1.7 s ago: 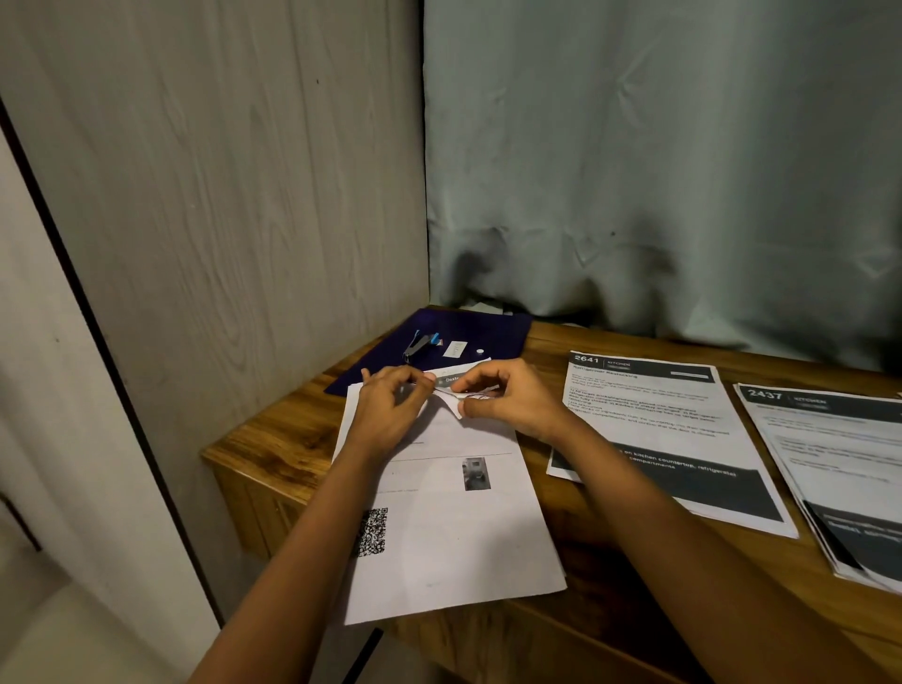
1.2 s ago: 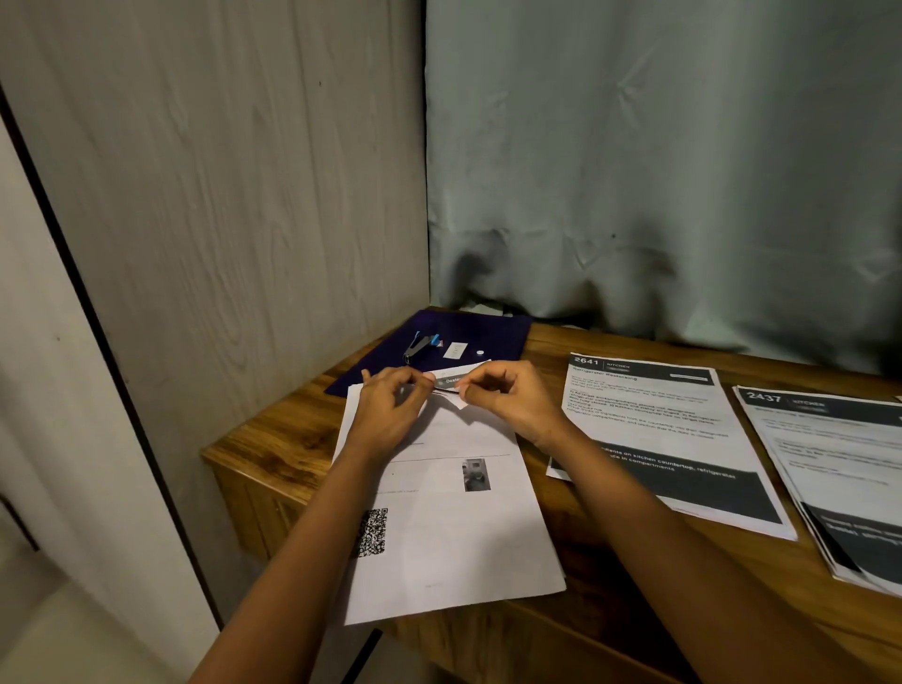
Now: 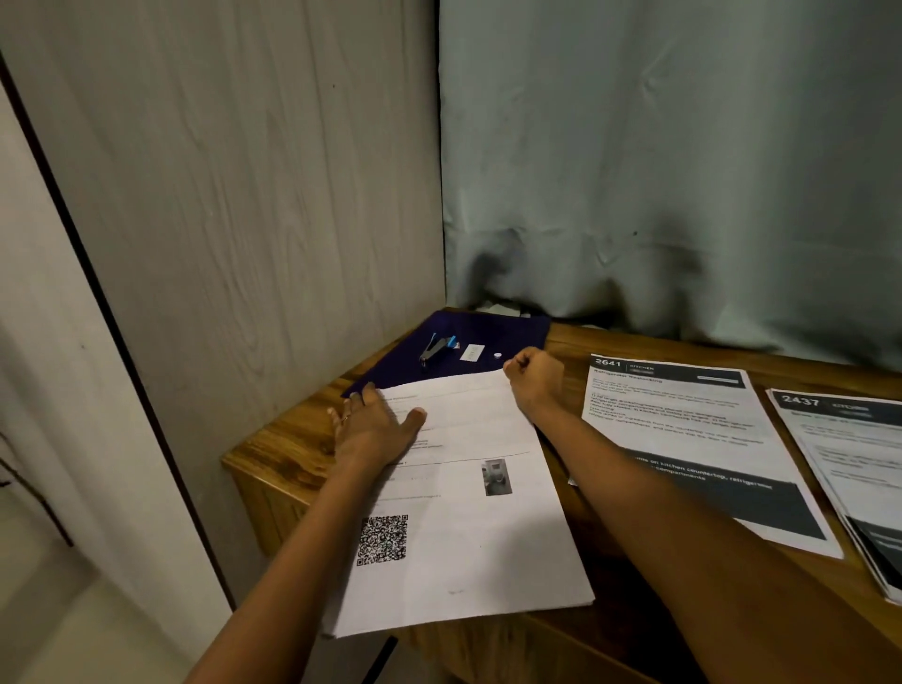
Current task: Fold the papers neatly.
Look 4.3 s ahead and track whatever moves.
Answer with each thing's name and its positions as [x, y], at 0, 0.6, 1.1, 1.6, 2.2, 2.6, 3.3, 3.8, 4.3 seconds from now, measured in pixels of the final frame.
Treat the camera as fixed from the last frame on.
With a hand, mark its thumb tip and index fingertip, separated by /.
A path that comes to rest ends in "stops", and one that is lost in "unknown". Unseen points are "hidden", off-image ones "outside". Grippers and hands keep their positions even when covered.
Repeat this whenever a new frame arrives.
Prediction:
white paper stack with QR code and small photo: [451, 482] [455, 485] [468, 355] [466, 335] [482, 371] [485, 432] [472, 453] stops
left hand: [419, 404]/[364, 380] [405, 418]/[365, 391] [373, 269]/[384, 271] [381, 285]/[383, 295] [377, 281]/[398, 287] [373, 304]/[381, 280] [378, 326]/[382, 328] [380, 330]/[375, 341] [387, 323]/[384, 332]
right hand: [510, 358]/[512, 368] [515, 373]/[515, 370] [574, 216]/[559, 215] [572, 218]/[563, 211] [571, 233]/[551, 243] [546, 305]/[529, 299] [475, 325]/[468, 287] [525, 311]/[516, 315] [540, 313]/[530, 315]

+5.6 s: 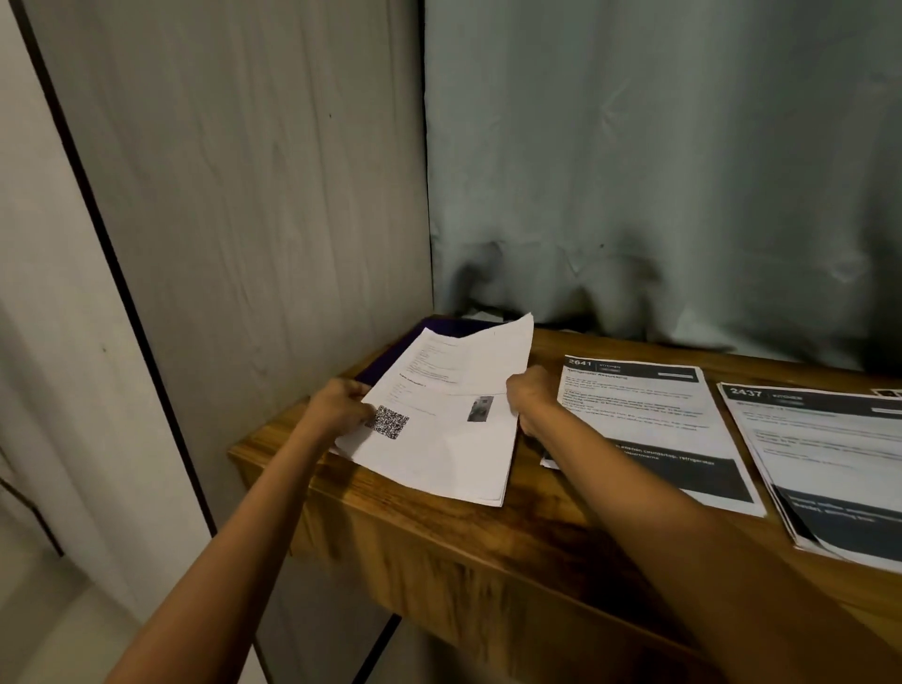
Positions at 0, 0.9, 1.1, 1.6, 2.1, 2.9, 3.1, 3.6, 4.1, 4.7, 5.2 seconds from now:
white paper stack with QR code and small photo: [440, 403] [442, 408] [436, 404] [426, 388] [426, 388] [426, 388] [426, 388] [426, 388] hidden hidden hidden
left hand: [371, 410]/[378, 398] [391, 386]/[384, 375] [452, 391]/[442, 380] [689, 467]/[666, 450] outside outside outside outside outside outside outside
right hand: [515, 385]/[511, 384] [521, 393]/[541, 367] [551, 402]/[568, 377] [725, 488]/[715, 460] outside outside outside outside outside outside outside

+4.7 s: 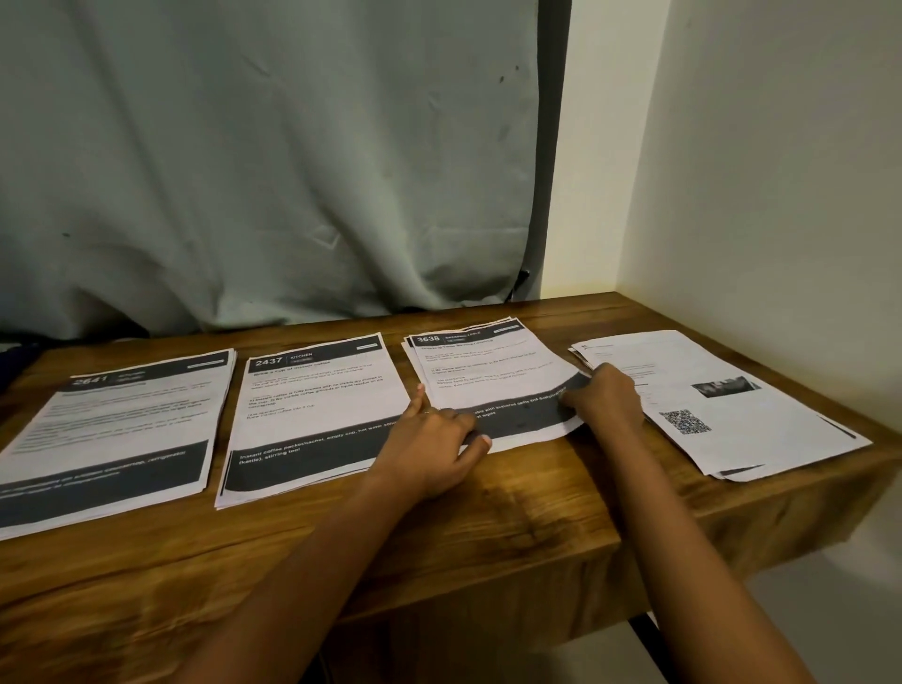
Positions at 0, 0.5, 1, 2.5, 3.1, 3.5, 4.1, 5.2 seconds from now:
dark-banded sheet numbered 3638: [493, 381] [498, 383] [501, 389] [432, 426] stops
dark-banded sheet numbered 2692: hidden hidden hidden [493, 369] [502, 370] [504, 372] [510, 373] [404, 349]
left hand: [489, 429]/[475, 430] [483, 421]/[471, 423] [481, 434]/[478, 406] [358, 395]/[330, 361] [451, 443]/[444, 396] stops
right hand: [563, 396]/[589, 384] [558, 387]/[582, 384] [543, 375]/[557, 361] [529, 384]/[562, 372] [541, 388]/[580, 371] [557, 388]/[579, 371] [572, 383]/[580, 370] [601, 370]/[602, 370]

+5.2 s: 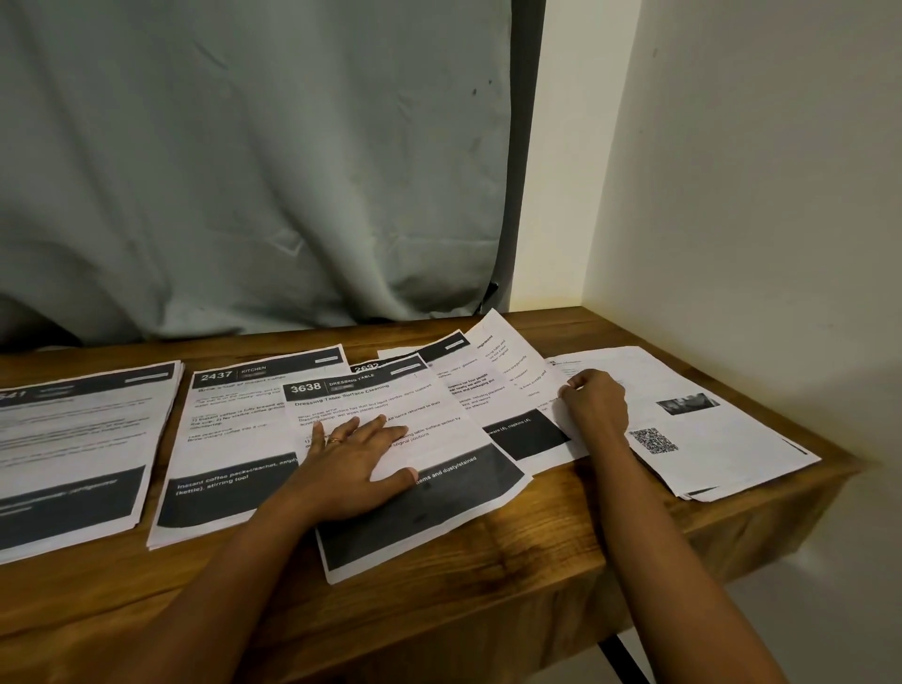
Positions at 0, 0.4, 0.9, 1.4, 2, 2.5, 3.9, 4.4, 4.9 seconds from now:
white text-only sheet: [519, 374] [526, 353] [572, 274] [527, 371] [488, 404] [485, 405] [458, 396] hidden hidden
white sheet with several photos and QR code: hidden hidden hidden hidden hidden hidden [530, 359] [502, 407] [477, 418]
right hand: [571, 388]/[571, 387] [586, 357]/[588, 358] [659, 295]/[656, 292] [602, 351]/[609, 351] [528, 387]/[540, 390] [521, 384]/[535, 380] [601, 318]/[592, 318] [551, 367]/[552, 373] [514, 388]/[517, 396]

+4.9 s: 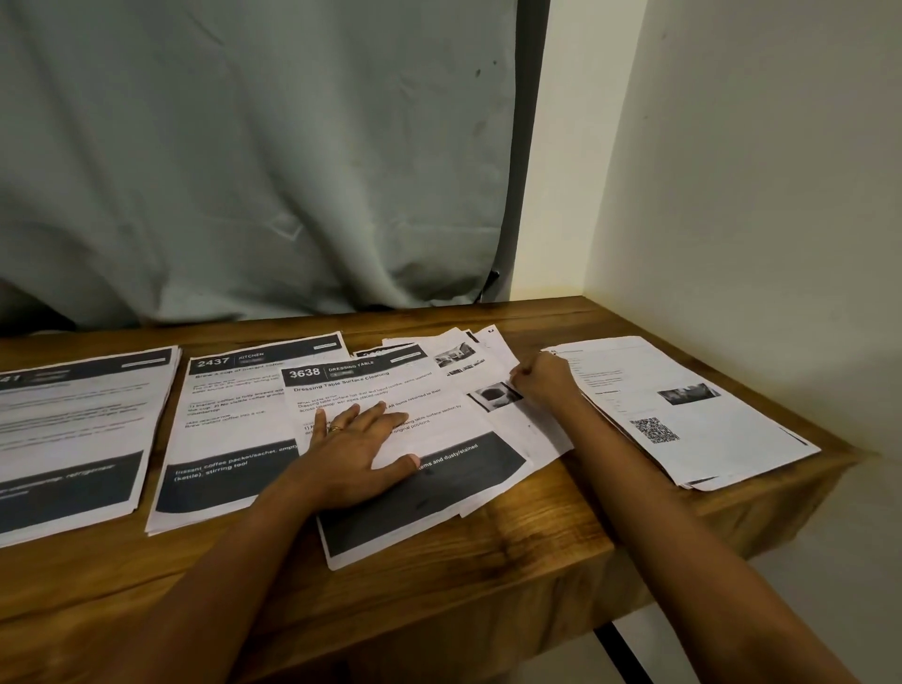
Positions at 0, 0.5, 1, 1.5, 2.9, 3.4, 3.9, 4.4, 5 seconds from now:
dark-banded sheet numbered 3638: [395, 440] [395, 441] [394, 441] [395, 441] [395, 439] [393, 450] [411, 452] [417, 452] [449, 417]
white sheet with several photos and QR code: [479, 406] [480, 406] [480, 406] [480, 406] [483, 405] [489, 404] [498, 404] [475, 367] [466, 512]
left hand: [417, 460]/[408, 408] [424, 461]/[407, 408] [417, 461]/[408, 408] [417, 461]/[408, 409] [422, 460]/[409, 405] [424, 458]/[412, 404] [411, 436]/[384, 377] [413, 446]/[377, 394] [425, 443]/[399, 393]
right hand: [515, 377]/[518, 385] [520, 362]/[529, 370] [511, 364]/[520, 370] [522, 347]/[535, 354] [484, 378]/[511, 374] [496, 386]/[508, 358] [498, 390]/[508, 370] [445, 399]/[468, 388] [486, 393]/[503, 373]

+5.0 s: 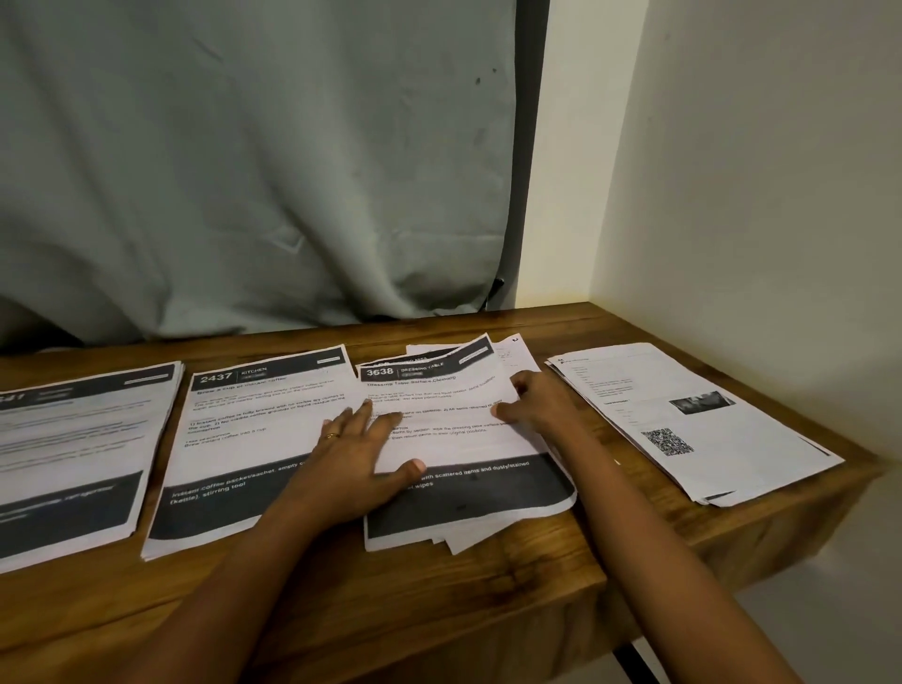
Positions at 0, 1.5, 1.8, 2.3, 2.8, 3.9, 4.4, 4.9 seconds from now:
dark-banded sheet numbered 3638: [454, 432] [465, 459] [465, 460] stops
dark-banded sheet numbered 2692: [393, 364] [393, 364] [393, 364] [393, 364] [393, 364] [393, 364] [461, 353] [446, 365]
white text-only sheet: hidden hidden [470, 375] [468, 382] [467, 380] [454, 384] [448, 379] [444, 380]
left hand: [429, 460]/[402, 407] [428, 470]/[418, 424] [428, 460]/[414, 411] [444, 401]/[433, 377] [437, 397]/[433, 377] [427, 389]/[416, 366] stops
right hand: [492, 405]/[509, 385] [506, 409]/[501, 385] [505, 419]/[489, 400] [506, 423]/[491, 405] [514, 387]/[515, 376] [501, 399]/[494, 404] [501, 393]/[499, 385] [503, 408]/[496, 391]

